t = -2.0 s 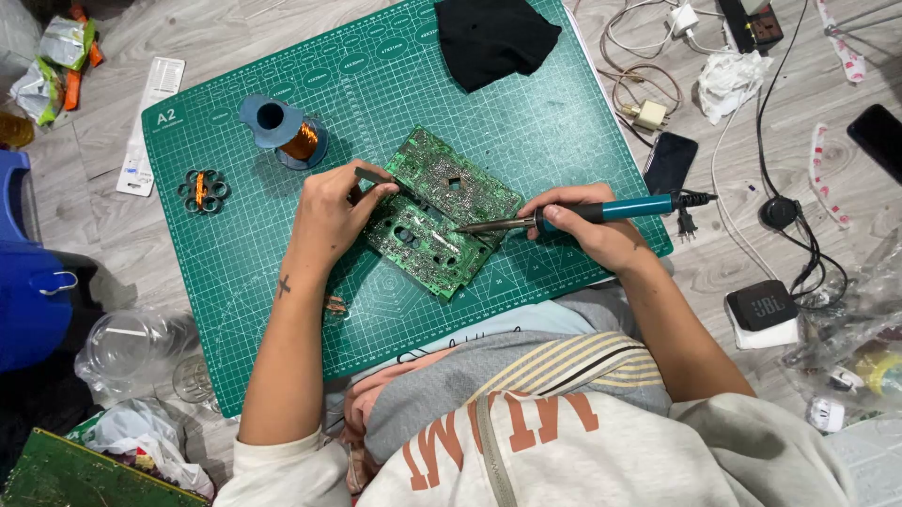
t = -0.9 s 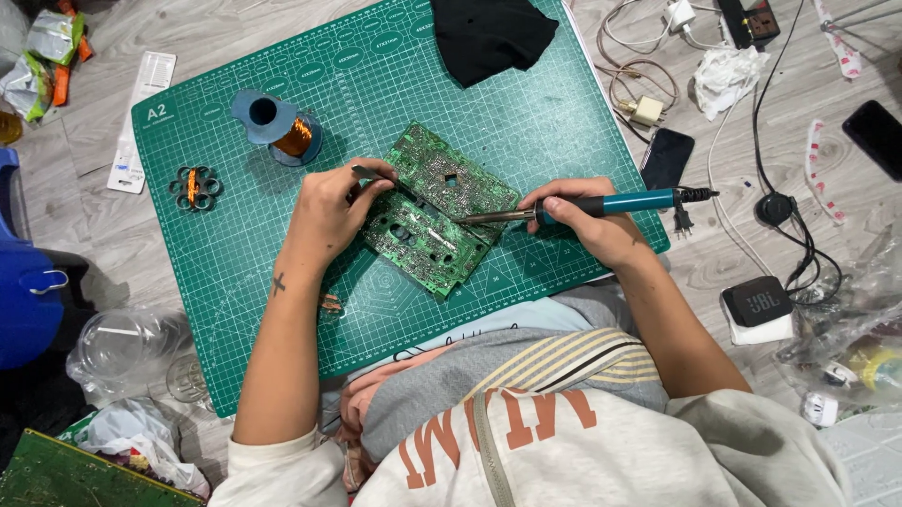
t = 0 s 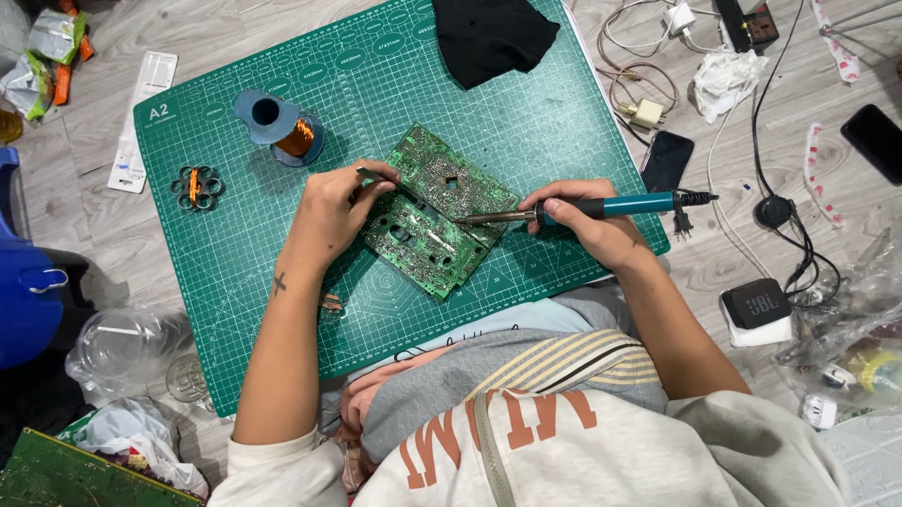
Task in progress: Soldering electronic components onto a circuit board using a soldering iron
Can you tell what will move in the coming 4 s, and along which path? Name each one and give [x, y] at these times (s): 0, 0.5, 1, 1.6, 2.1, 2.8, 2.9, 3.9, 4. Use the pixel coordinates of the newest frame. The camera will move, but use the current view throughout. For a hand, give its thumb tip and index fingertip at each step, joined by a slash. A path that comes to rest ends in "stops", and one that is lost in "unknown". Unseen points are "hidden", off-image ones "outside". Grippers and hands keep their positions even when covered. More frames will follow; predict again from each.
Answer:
teal and black soldering iron: [581, 208] [581, 208] [560, 185] [520, 154] stops
metal tweezers: [395, 186] [398, 186] [376, 169] [390, 162] stops
black JBL speaker: [755, 303] [755, 303] [755, 303] [755, 303] [764, 265] [812, 190] [812, 187] [797, 213] [796, 223]
left hand: [389, 183]/[393, 179] [391, 182]/[391, 177] [387, 175]/[371, 147] [394, 168]/[371, 142] [397, 160]/[373, 132] stops
right hand: [547, 201]/[526, 208] [546, 200]/[525, 207] [551, 172]/[545, 183] [767, 271]/[808, 300] [745, 292]/[774, 246] [769, 229]/[817, 191] [770, 226]/[815, 192] [774, 236]/[811, 189] [771, 243]/[799, 202]

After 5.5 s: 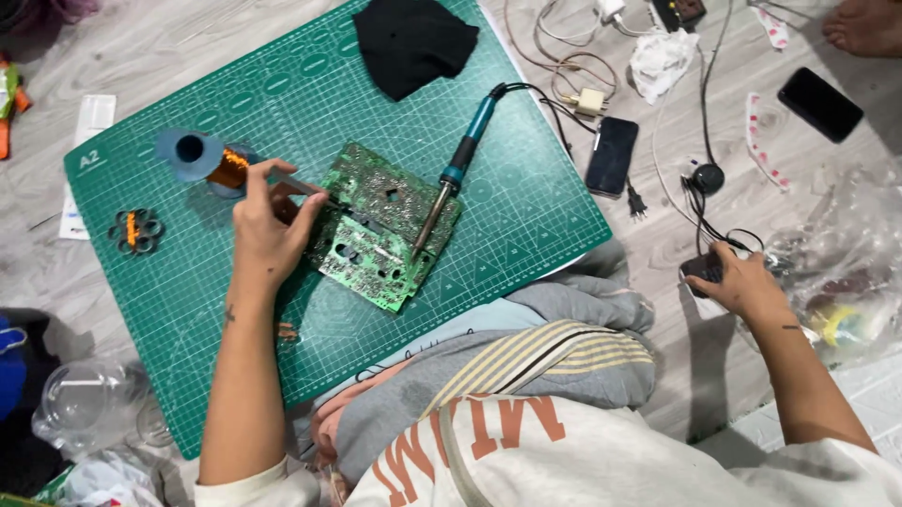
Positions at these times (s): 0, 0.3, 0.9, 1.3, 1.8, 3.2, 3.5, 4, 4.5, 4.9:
teal and black soldering iron: [455, 169] [455, 169] [455, 169] [459, 167] [492, 157] [520, 211] stops
metal tweezers: [313, 194] [314, 191] [317, 195] [317, 197] [329, 202] stops
left hand: [319, 196]/[290, 169] [321, 197]/[291, 170] [326, 197]/[300, 166] [324, 195]/[308, 170] [335, 201]/[324, 191] [335, 199]/[333, 195] stops
right hand: [689, 282]/[715, 251] [691, 278]/[717, 251] [667, 168]/[681, 148] [468, 189]/[449, 167] [477, 182]/[466, 147] [485, 218]/[475, 204] [487, 218]/[474, 203] [487, 218]/[475, 206] stops

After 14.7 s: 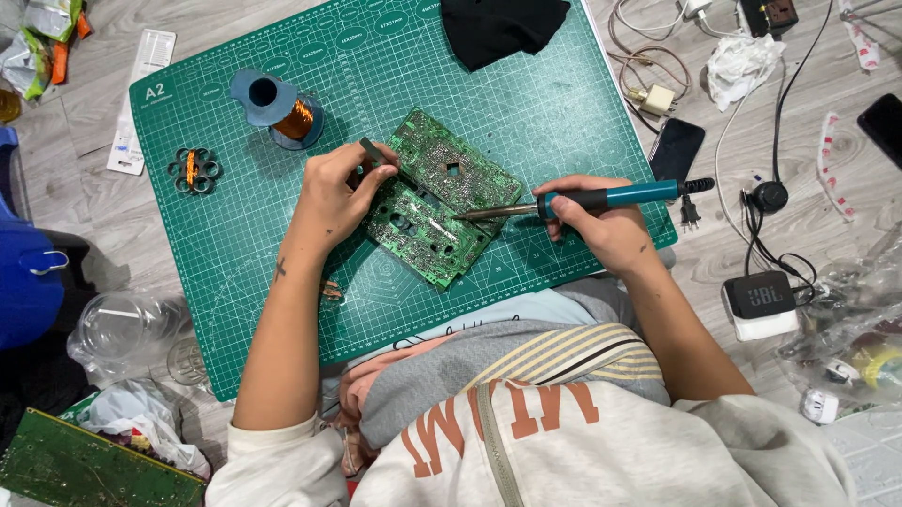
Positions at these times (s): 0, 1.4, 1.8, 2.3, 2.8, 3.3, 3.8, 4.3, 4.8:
right hand: [556, 198]/[540, 191] [547, 200]/[532, 192] [550, 195]/[533, 189] [550, 189]/[529, 186] [538, 206]/[528, 192] stops

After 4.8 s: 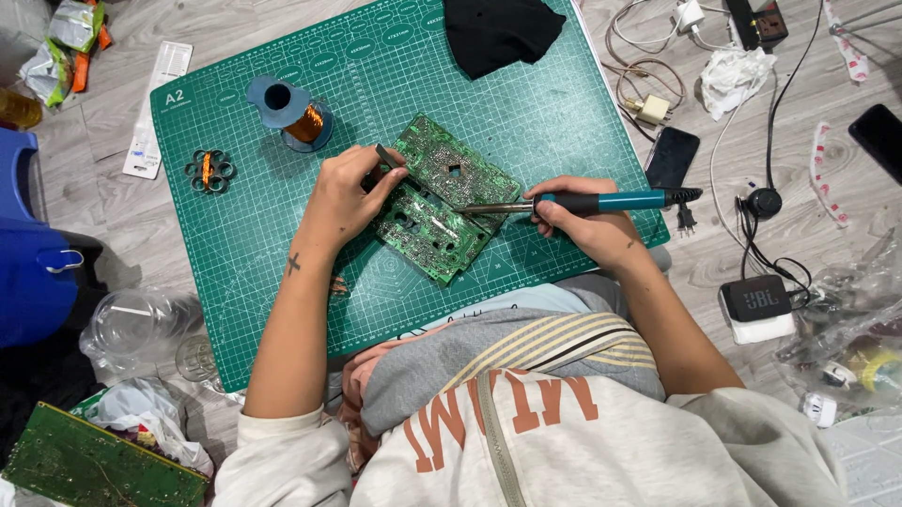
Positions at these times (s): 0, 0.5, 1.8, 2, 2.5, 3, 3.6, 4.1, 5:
teal and black soldering iron: [578, 204] [580, 206] [579, 210] [579, 210] [580, 209] [579, 210] [586, 179] [526, 100] [531, 106]
metal tweezers: [402, 170] [402, 171] [404, 170] [399, 167] [384, 159] stops
left hand: [400, 171]/[401, 165] [400, 171]/[403, 164] [404, 169]/[406, 157] [398, 164]/[398, 138] [382, 153]/[366, 115] [376, 150]/[368, 118] [384, 152]/[386, 144] [385, 161]/[384, 146] [391, 153]/[386, 138]
right hand: [541, 203]/[529, 197] [544, 205]/[533, 197] [545, 211]/[534, 200] [544, 210]/[532, 200] [547, 209]/[534, 199] [547, 210]/[535, 204] [529, 194]/[524, 178] [489, 134]/[489, 136] [491, 142]/[489, 141]

